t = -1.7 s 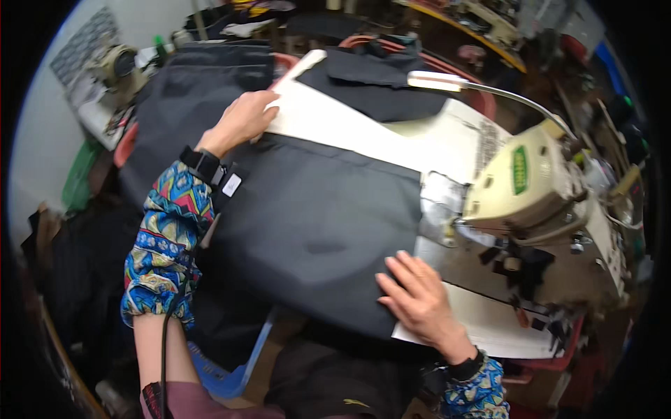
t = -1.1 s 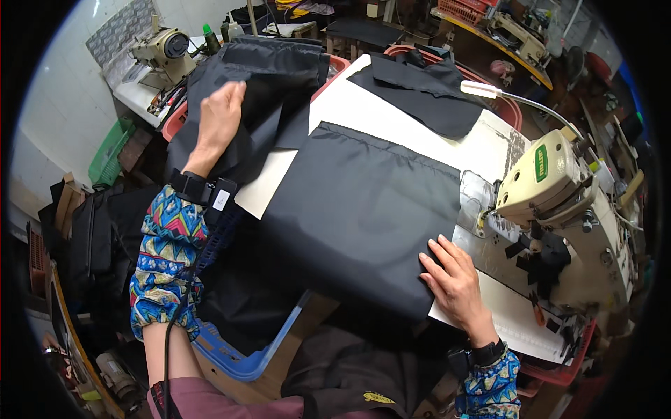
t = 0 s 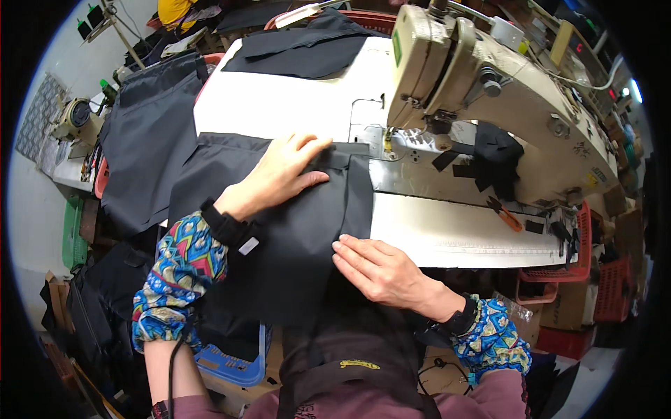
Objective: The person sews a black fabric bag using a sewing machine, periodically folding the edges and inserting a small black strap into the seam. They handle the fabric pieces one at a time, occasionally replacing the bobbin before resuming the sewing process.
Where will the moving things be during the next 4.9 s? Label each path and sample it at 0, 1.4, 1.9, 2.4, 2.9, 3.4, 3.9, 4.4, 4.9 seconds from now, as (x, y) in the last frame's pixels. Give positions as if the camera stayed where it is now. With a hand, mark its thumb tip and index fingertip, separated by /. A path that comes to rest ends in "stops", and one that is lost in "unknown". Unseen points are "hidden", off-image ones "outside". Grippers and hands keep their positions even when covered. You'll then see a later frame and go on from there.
black hemmed fabric panel: (275, 230) (299, 216) (301, 208) (309, 191) (302, 185) (300, 194) (304, 233) (307, 253) (309, 271)
left hand: (324, 173)/(330, 144) (364, 180)/(361, 174) (365, 172)/(360, 163) (374, 137)/(368, 133) (370, 188)/(389, 171) (369, 186)/(386, 165) (336, 363)/(348, 333) (324, 363)/(339, 357) (327, 367)/(344, 359)
right hand: (353, 274)/(344, 255) (392, 233)/(379, 210) (395, 215)/(383, 196) (413, 183)/(394, 162) (560, 222)/(562, 202) (490, 268)/(481, 254) (348, 333)/(345, 340) (345, 336)/(363, 346) (375, 333)/(379, 317)

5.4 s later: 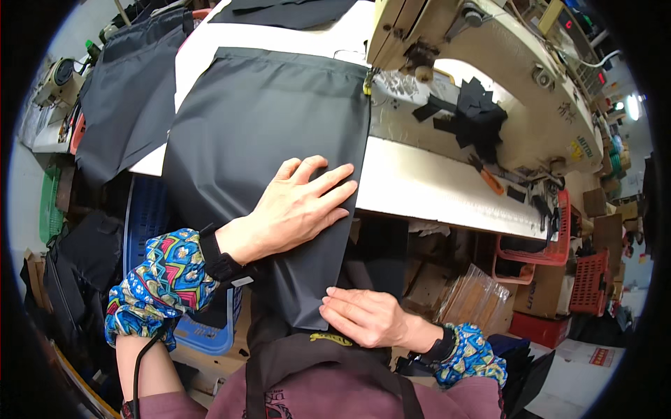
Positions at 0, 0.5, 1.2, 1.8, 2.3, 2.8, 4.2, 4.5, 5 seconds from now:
black hemmed fabric panel: (270, 168) (273, 121) (298, 75) (300, 55) (303, 67) (303, 67) (296, 54) (285, 54) (292, 47)
small black strap: (426, 111) (426, 111) (426, 111) (393, 137) (353, 210) (364, 205) (339, 165) (339, 161) (363, 145)
left hand: (339, 211)/(348, 186) (347, 172)/(355, 151) (318, 197)/(345, 175) (329, 135)/(350, 123) (335, 219)/(340, 221) (343, 221)/(348, 218) (321, 178)/(324, 175) (326, 174)/(328, 170) (347, 163)/(349, 156)
right hand: (336, 317)/(330, 306) (348, 276)/(339, 265) (368, 189)/(361, 176) (382, 188)/(388, 159) (357, 248)/(351, 238) (363, 219)/(366, 217) (373, 140)/(371, 124) (367, 139)/(363, 128) (372, 109)/(372, 110)

